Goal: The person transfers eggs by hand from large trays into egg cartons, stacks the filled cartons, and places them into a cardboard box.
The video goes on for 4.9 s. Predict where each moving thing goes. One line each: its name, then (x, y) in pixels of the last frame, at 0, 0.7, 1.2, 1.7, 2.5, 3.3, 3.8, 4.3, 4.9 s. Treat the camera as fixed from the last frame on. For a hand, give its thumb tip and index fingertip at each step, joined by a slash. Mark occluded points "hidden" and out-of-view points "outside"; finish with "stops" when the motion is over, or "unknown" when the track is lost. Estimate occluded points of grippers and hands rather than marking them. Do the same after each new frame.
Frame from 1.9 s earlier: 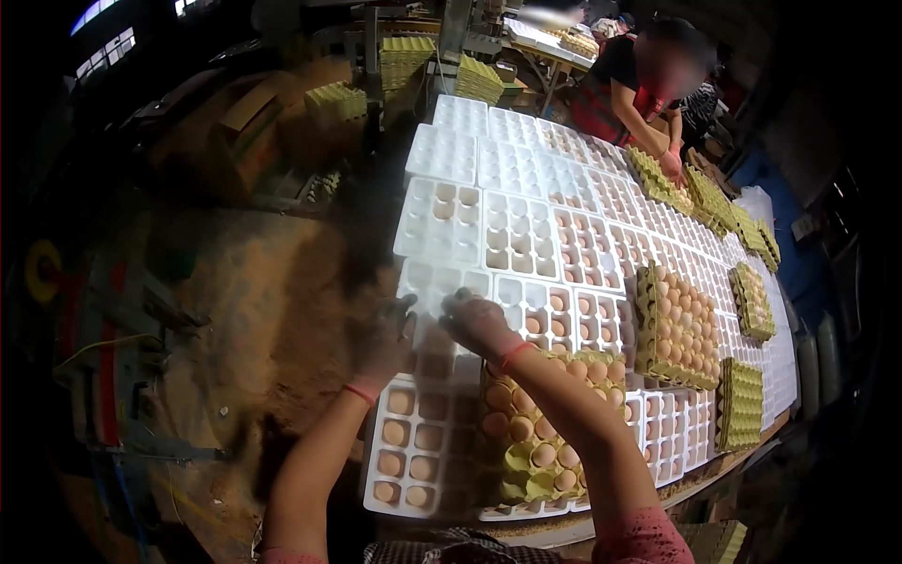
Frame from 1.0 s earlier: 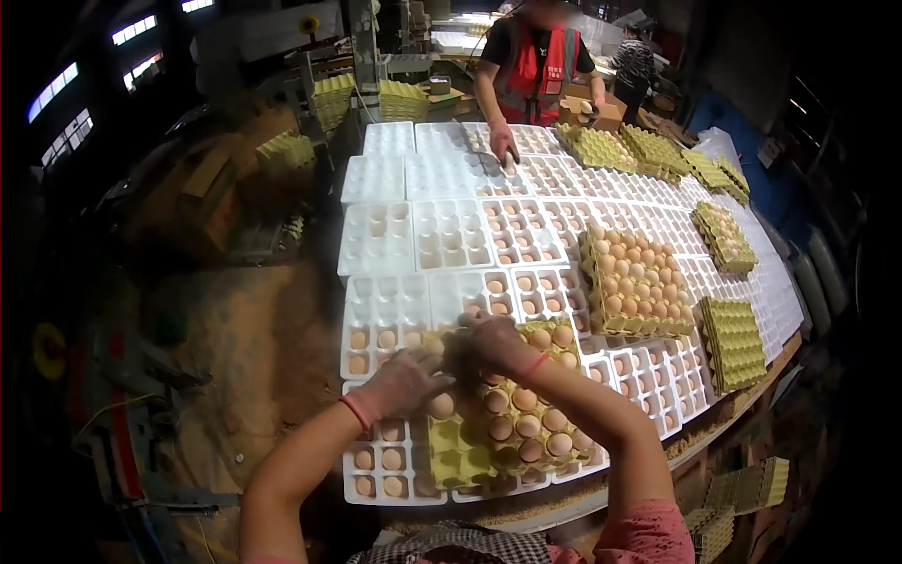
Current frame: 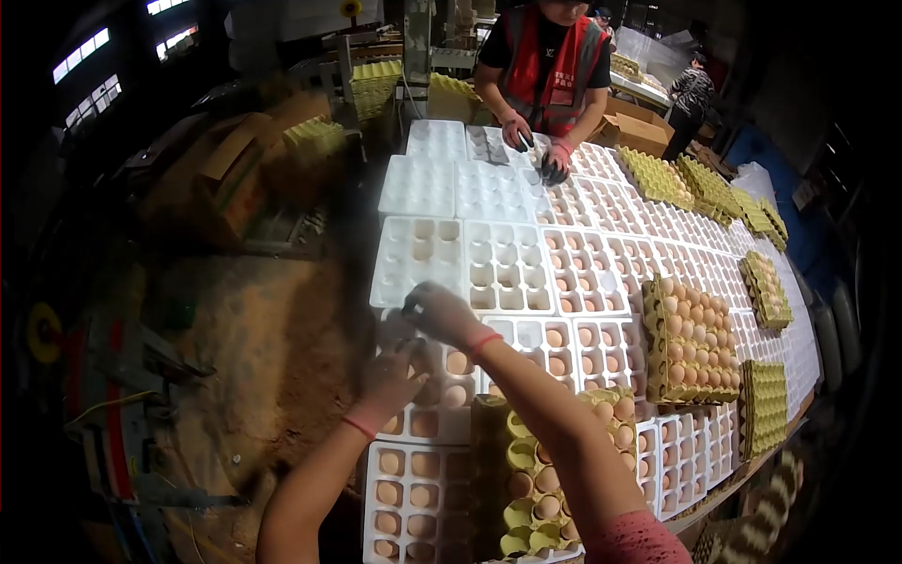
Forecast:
green pulp egg tray: (550, 472) (550, 472) (550, 472) (550, 472) (550, 472) (540, 468) (549, 469) (455, 476) (457, 477)
light brown egg: hidden hidden hidden hidden hidden hidden (572, 528) (572, 528) (473, 535)
left hand: (423, 370)/(415, 345) (532, 454)/(542, 421) (518, 493)/(525, 465) (551, 516)/(556, 500) (407, 359)/(402, 335) (451, 435)/(458, 402) (481, 488)/(460, 462) (388, 504)/(358, 475) (474, 557)/(471, 536)
right hand: (412, 320)/(417, 315) (561, 464)/(549, 455) (554, 493)/(560, 476) (580, 437)/(578, 426) (491, 328)/(491, 314) (658, 457)/(664, 436) (636, 483)/(631, 467) (576, 513)/(587, 484) (530, 556)/(536, 529)

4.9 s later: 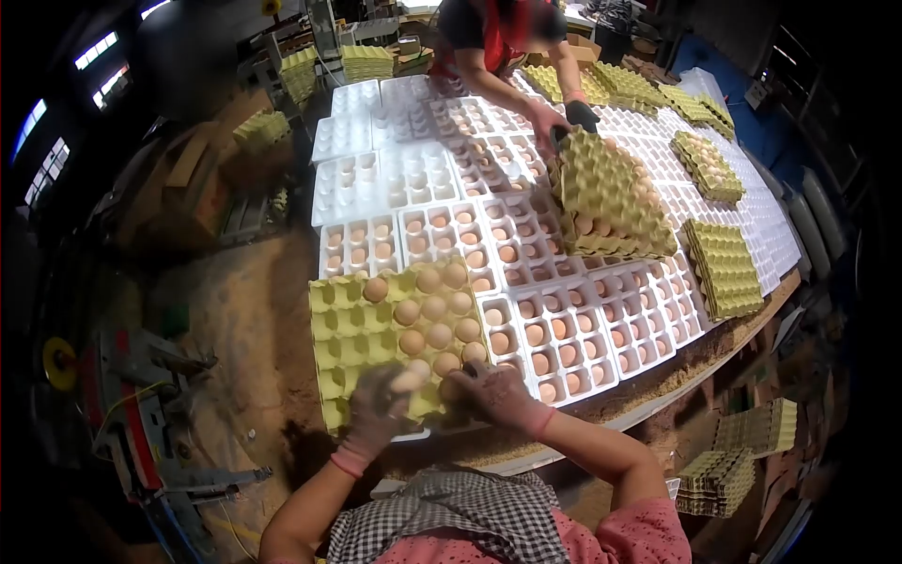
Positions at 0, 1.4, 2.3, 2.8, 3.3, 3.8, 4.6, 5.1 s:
light brown egg: (406, 381) (414, 196) hidden hidden hidden hidden hidden hidden
light brown egg: hidden (451, 270) (486, 275) (489, 219) (413, 160) hidden hidden hidden
light brown egg: hidden (406, 312) (406, 312) (374, 248) (351, 196) hidden hidden hidden
light brown egg: hidden hidden hidden hidden (406, 315) (406, 315) (409, 336) (303, 201)
left hand: (404, 397)/(393, 369) (410, 183)/(407, 168) (419, 267)/(419, 251) (434, 306)/(440, 290) (348, 199)/(346, 187) (331, 204)/(315, 190) (402, 345)/(400, 313) (304, 213)/(298, 191)
right hand: (471, 405)/(464, 371) (426, 179)/(426, 170) (485, 281)/(477, 264) (493, 221)/(495, 210) (411, 161)/(409, 147) (354, 193)/(355, 181) (447, 337)/(436, 309) (379, 231)/(377, 225)

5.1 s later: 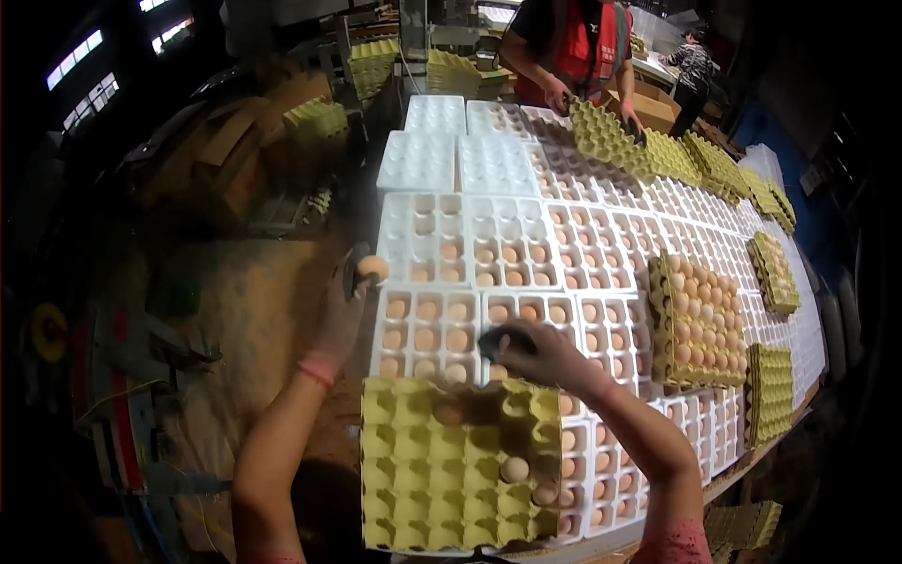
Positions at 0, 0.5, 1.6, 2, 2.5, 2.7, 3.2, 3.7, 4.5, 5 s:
green pulp egg tray: hidden hidden (684, 321) (684, 321) (684, 321) (685, 320) (653, 324) (670, 320) (552, 441) (456, 448)
brown egg: (448, 412) (448, 412) (530, 461) (749, 401) hidden hidden hidden hidden hidden hidden
pale egg: (514, 470) (514, 470) (588, 460) (764, 368) (793, 294) hidden hidden hidden hidden hidden
light brown egg: (372, 269) (392, 270) hidden hidden hidden hidden hidden hidden hidden hidden
left hand: (372, 286)/(366, 252) (381, 301)/(369, 270) (534, 488)/(538, 444) (708, 448)/(711, 408) (742, 406)/(747, 379) (724, 340)/(727, 306) (682, 316)/(660, 297) (701, 306)/(678, 306) outside/(529, 563) outside/(436, 553)
right hand: (486, 359)/(480, 340) (452, 302)/(453, 277) (605, 473)/(570, 452) (772, 374)/(758, 374) (793, 290)/(792, 296) (789, 270)/(794, 271) (788, 258)/(793, 249) (732, 332)/(725, 318) (660, 407)/(629, 394) (498, 409)/(493, 375)

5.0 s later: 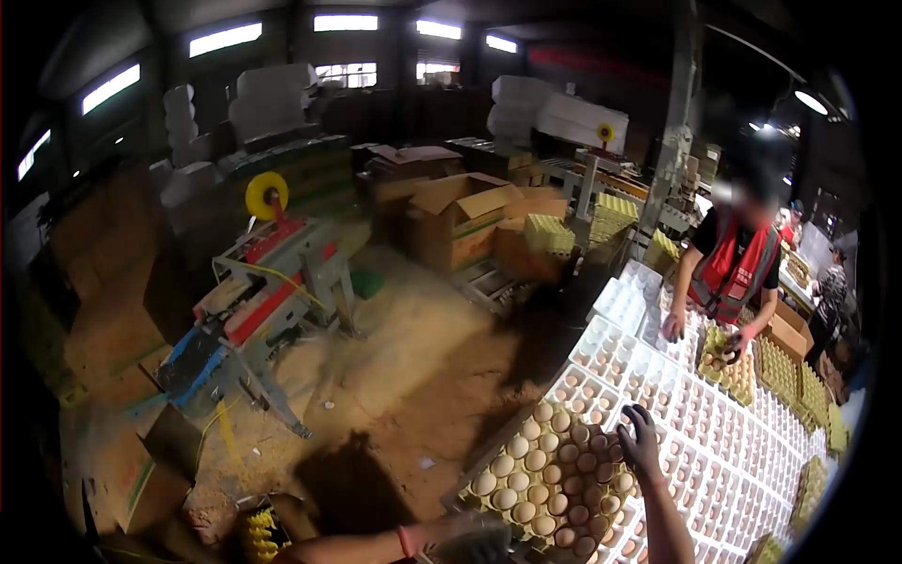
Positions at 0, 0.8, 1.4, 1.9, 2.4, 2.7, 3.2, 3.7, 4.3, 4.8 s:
light brown egg: hidden hidden (609, 541) (668, 504) (683, 419) hidden hidden hidden hidden hidden
pair of brown eggs: hidden hidden hidden (614, 503) (641, 446) (648, 356) hidden hidden hidden hidden
pale egg: hidden hidden hidden hidden hidden hidden (640, 469) (673, 456) (660, 468) hidden
left hand: (495, 523)/(508, 522) (578, 417)/(576, 393) (600, 483)/(618, 454) (605, 517)/(626, 498) (644, 444)/(646, 436) (652, 357)/(650, 347) (655, 355)/(659, 341) (638, 448)/(656, 432) (622, 461)/(638, 450) (617, 447)/(617, 445)
right hand: (621, 433)/(628, 414) (615, 525)/(634, 505) (613, 550)/(626, 531) (647, 519)/(664, 492) (681, 426)/(685, 418) (665, 361)/(670, 364) (677, 366)/(679, 360) (679, 451)/(684, 436) (662, 472)/(672, 448) (628, 476)/(630, 463)

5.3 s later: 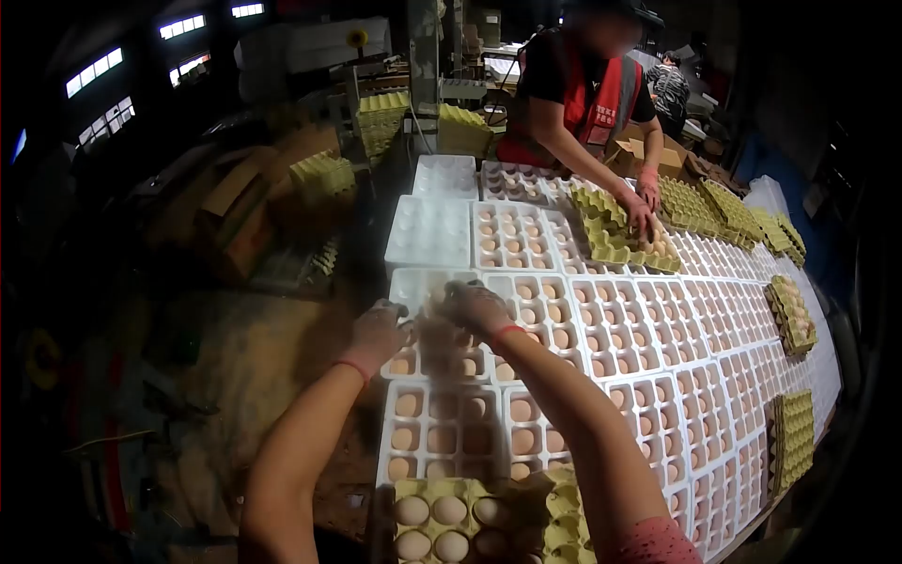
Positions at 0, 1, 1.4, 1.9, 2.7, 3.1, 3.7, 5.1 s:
green pulp egg tray: (486, 525) (486, 525) (486, 525) (486, 525) (486, 525) (486, 525) (486, 525) (498, 542)
stained pale egg: hidden (413, 548) outside (384, 545) (372, 424) (402, 440) (412, 472) hidden
light brown egg: hidden hidden hidden (406, 548) (382, 391) (416, 410) (431, 455) hidden
left hand: (408, 309)/(400, 297) (411, 534)/(420, 501) outside/(422, 546) (401, 559)/(409, 522) (353, 388)/(386, 373) (401, 412)/(419, 399) (396, 422)/(438, 424) outside
right hand: (440, 301)/(450, 289) (504, 528)/(484, 504) (472, 514)/(461, 484) (463, 547)/(452, 531) (419, 247)/(429, 233) (439, 257)/(445, 248) (441, 507)/(410, 447) (629, 549)/(625, 530)

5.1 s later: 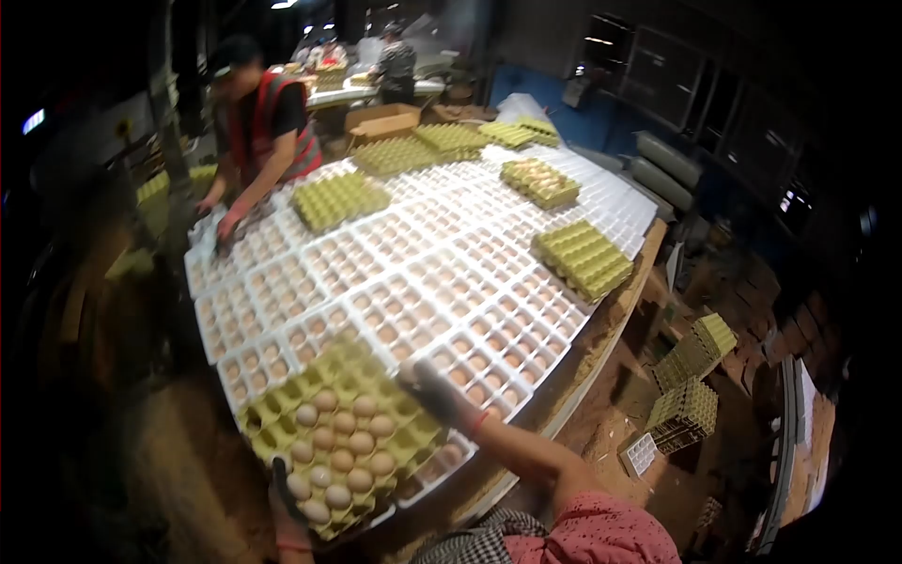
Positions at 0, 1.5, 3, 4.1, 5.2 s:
green pulp egg tray: (342, 434) (451, 297) (514, 269) outside outside
left hand: (272, 465)/(302, 455) (501, 226)/(504, 230) (608, 309)/(566, 322) outside outside
right hand: (413, 380)/(404, 371) (566, 180)/(570, 171) (602, 252)/(597, 253) outside outside

